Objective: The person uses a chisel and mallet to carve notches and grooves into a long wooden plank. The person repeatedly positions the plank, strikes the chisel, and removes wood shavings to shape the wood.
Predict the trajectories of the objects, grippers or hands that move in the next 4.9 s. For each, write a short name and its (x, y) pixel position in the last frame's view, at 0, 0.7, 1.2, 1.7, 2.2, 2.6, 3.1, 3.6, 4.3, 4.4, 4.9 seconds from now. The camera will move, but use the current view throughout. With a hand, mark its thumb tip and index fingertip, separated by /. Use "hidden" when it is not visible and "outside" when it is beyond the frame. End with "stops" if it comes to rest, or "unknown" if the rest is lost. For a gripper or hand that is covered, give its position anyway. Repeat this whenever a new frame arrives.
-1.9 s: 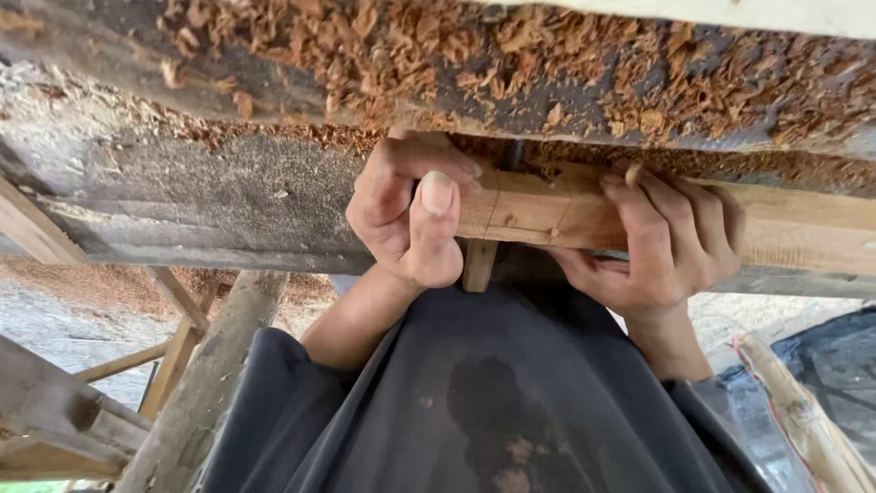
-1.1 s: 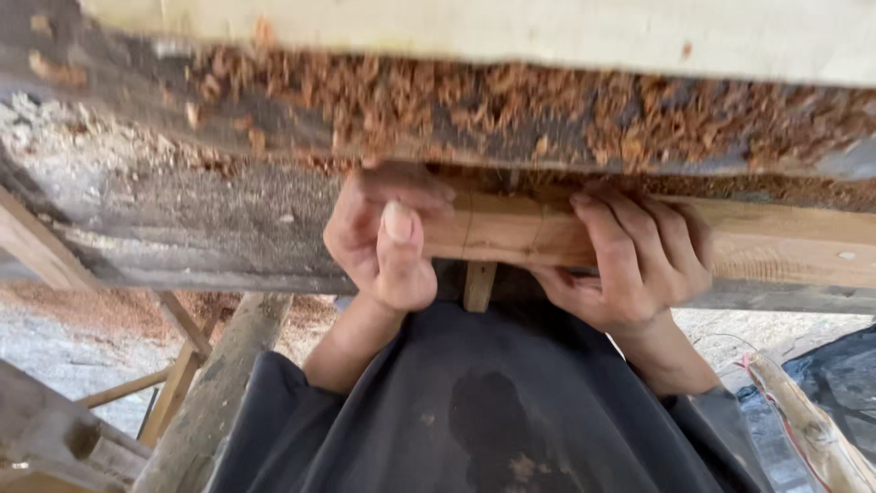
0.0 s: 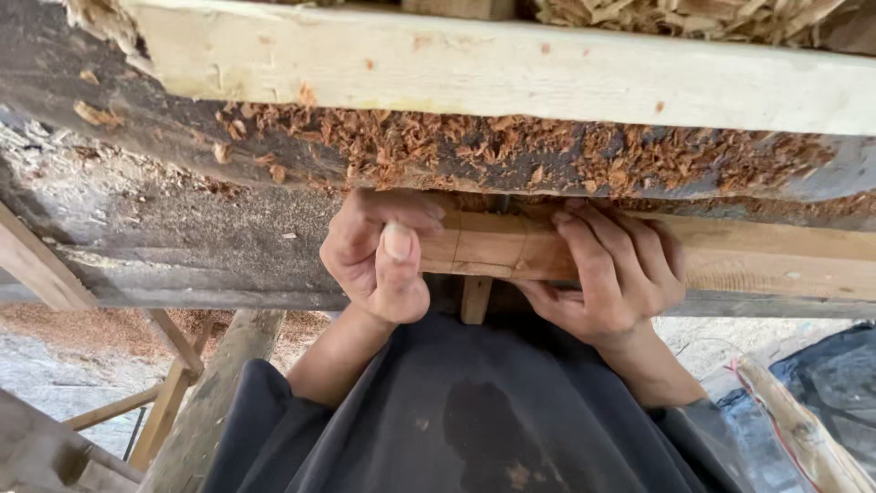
long wooden plank with mortise slots: (739, 257) (726, 251) (736, 283) (728, 253) (738, 339) (700, 382) (814, 477) outside (187, 284) (189, 273) (151, 247)
left hand: (386, 231)/(414, 220) (382, 232)/(393, 242) (420, 214)/(446, 203) (385, 236)/(402, 207) (444, 302)/(424, 271) (439, 343)/(439, 331) (521, 473)/(509, 466) (504, 477)/(527, 380) (232, 315)/(236, 246) (210, 304)/(224, 231) (382, 386)/(346, 349)
right hand: (510, 267)/(567, 225) (503, 256)/(559, 217) (535, 267)/(588, 227) (530, 247)/(562, 207) (508, 291)/(532, 277) (518, 384)/(548, 366) (695, 383)/(697, 321) (616, 441)/(635, 363) (621, 464)/(590, 331) (582, 405)/(601, 302) (560, 309)/(613, 248)

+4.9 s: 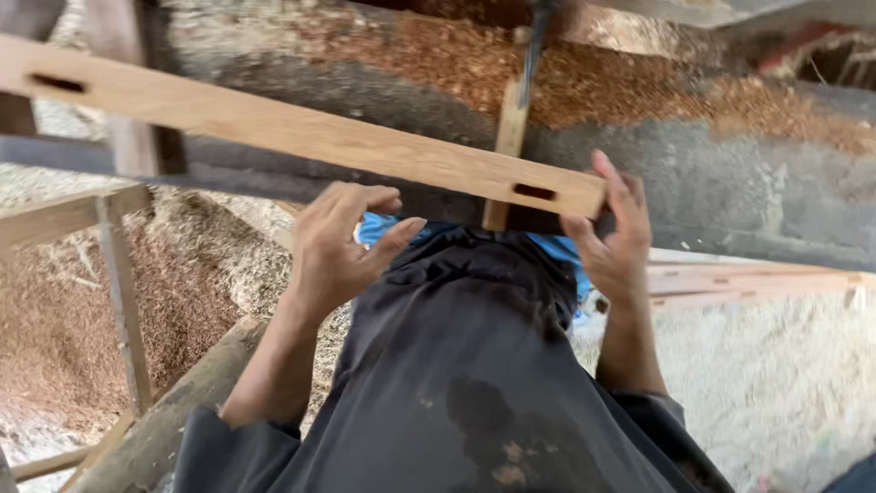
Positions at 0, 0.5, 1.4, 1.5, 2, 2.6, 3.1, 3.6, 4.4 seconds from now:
long wooden plank with mortise slots: (253, 116) (308, 118) (300, 72) (304, 70) (306, 63) (297, 61) (300, 73) (317, 74) (314, 67)
left hand: (420, 219)/(394, 191) (463, 206)/(422, 139) (453, 140)/(410, 97) (458, 139)/(410, 97) (460, 131)/(412, 92) (463, 121)/(412, 79) (465, 141)/(421, 96) (466, 148)/(418, 105) (472, 132)/(417, 87)
right hand: (563, 214)/(599, 162) (644, 170)/(592, 173) (639, 137)/(583, 142) (635, 134)/(579, 142) (634, 121)/(587, 131) (639, 112)/(596, 124) (621, 129)/(589, 145) (633, 128)/(594, 139) (638, 107)/(599, 131)

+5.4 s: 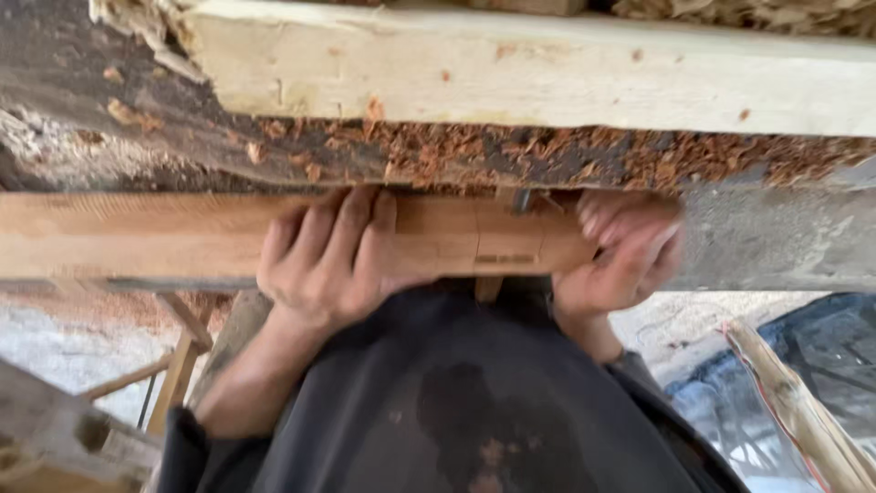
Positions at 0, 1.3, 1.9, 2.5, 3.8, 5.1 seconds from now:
long wooden plank with mortise slots: (212, 237) (233, 234) (240, 251) (243, 247) (254, 255) (248, 255)
left hand: (439, 245)/(373, 189) (461, 250)/(382, 180) (463, 265)/(401, 204) (403, 215)/(399, 197) (470, 249)/(414, 201) (426, 222)/(411, 196)
right hand: (677, 222)/(636, 222) (680, 223)/(645, 212) (688, 241)/(640, 243) (708, 237)/(650, 235) (717, 234)/(662, 235) (716, 232)/(659, 233)

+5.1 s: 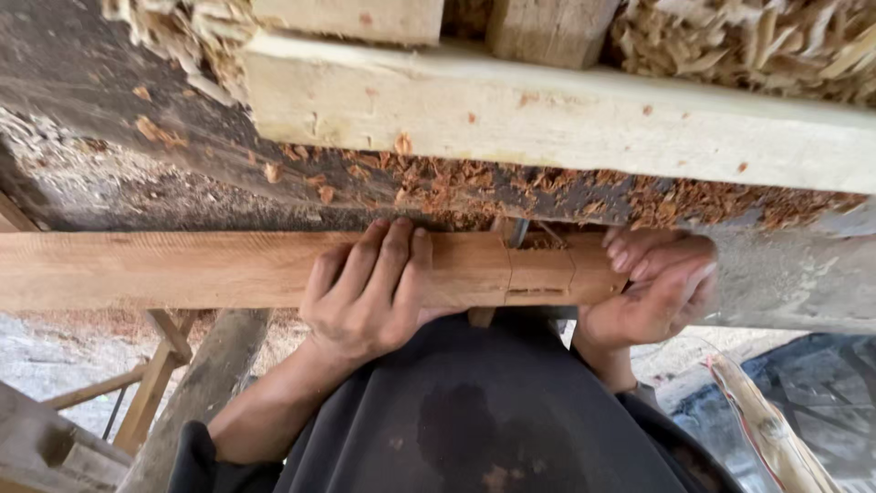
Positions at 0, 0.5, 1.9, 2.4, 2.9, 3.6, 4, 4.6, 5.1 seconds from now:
long wooden plank with mortise slots: (246, 270) (254, 271) (233, 270) (234, 268) (209, 276) (202, 254) (245, 245) (201, 253) (216, 255)
left hand: (427, 247)/(414, 220) (424, 242)/(417, 219) (464, 275)/(405, 214) (465, 283)/(395, 217) (438, 289)/(369, 217) (434, 281)/(363, 201) (488, 281)/(417, 203) (430, 271)/(359, 196) (476, 282)/(411, 226)
right hand: (703, 272)/(649, 269) (720, 275)/(661, 267) (703, 244)/(650, 250) (693, 244)/(640, 249) (656, 244)/(606, 254) (660, 229)/(610, 241) (707, 235)/(658, 246) (629, 225)/(594, 236) (641, 240)/(612, 249)

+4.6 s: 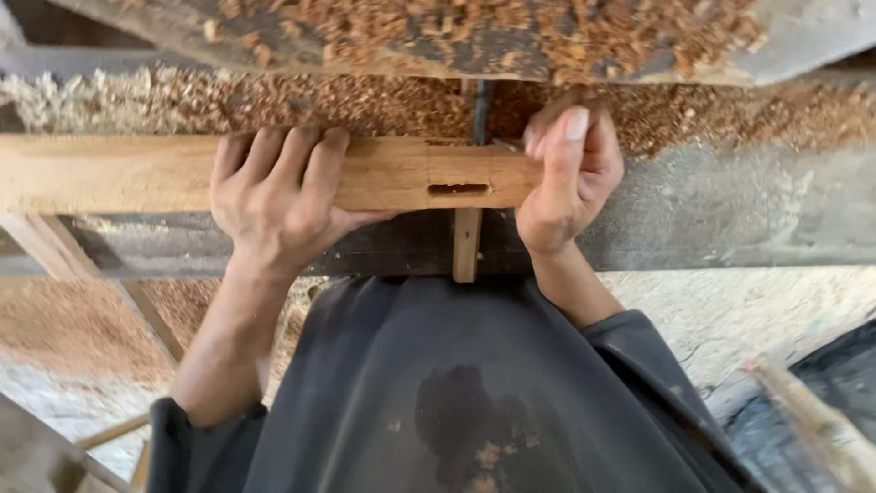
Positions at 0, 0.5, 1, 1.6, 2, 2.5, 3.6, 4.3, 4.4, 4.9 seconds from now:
long wooden plank with mortise slots: (178, 173) (197, 193) (244, 253) (398, 222) (516, 242) (520, 257) (492, 204) (497, 198) (496, 196) (505, 177)
left hand: (400, 202)/(327, 132) (449, 218)/(381, 165) (429, 276)/(390, 245) (220, 218)/(181, 196) (370, 236)/(356, 223) (390, 267)/(386, 259) (335, 215)/(327, 186) (333, 198)/(327, 177) (327, 197)/(326, 174) (341, 189)/(318, 137)
right hand: (581, 130)/(555, 156) (597, 146)/(576, 168) (513, 286)/(549, 248) (801, 262)/(842, 248) (495, 278)/(547, 230) (511, 269)/(553, 253) (512, 223)/(550, 185) (513, 216)/(552, 179) (513, 214)/(551, 177) (503, 193)/(556, 143)

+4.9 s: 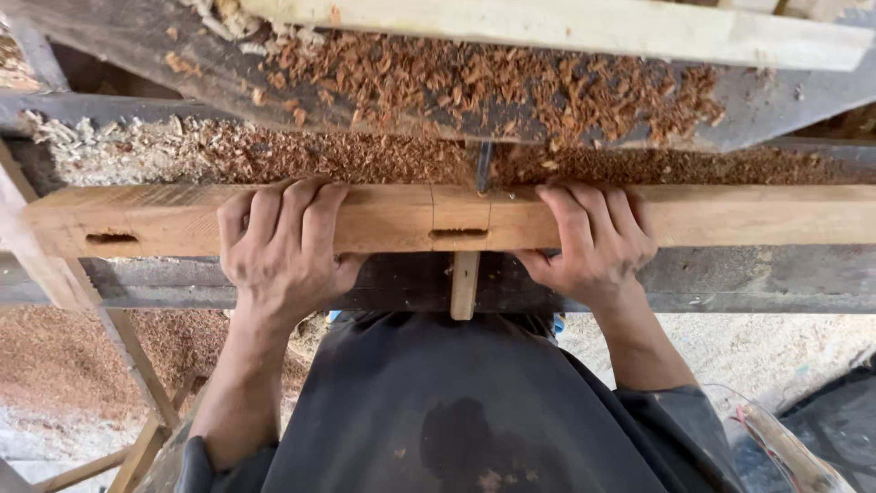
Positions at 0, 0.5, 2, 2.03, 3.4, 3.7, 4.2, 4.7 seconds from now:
long wooden plank with mortise slots: (504, 218) (506, 246) (509, 219) (508, 219) (504, 225) (504, 222) (509, 233) (517, 246)
left hand: (349, 225)/(331, 178) (361, 258)/(351, 216) (365, 221)/(351, 200) (366, 226)/(351, 205) (358, 224)/(354, 197) (364, 234)/(349, 205) (377, 238)/(362, 211) (376, 257)/(372, 232)
right hand: (502, 233)/(550, 189) (513, 264)/(552, 223) (524, 245)/(557, 189) (525, 244)/(557, 189) (523, 247)/(562, 206) (523, 247)/(561, 196) (523, 253)/(564, 211) (531, 269)/(569, 229)

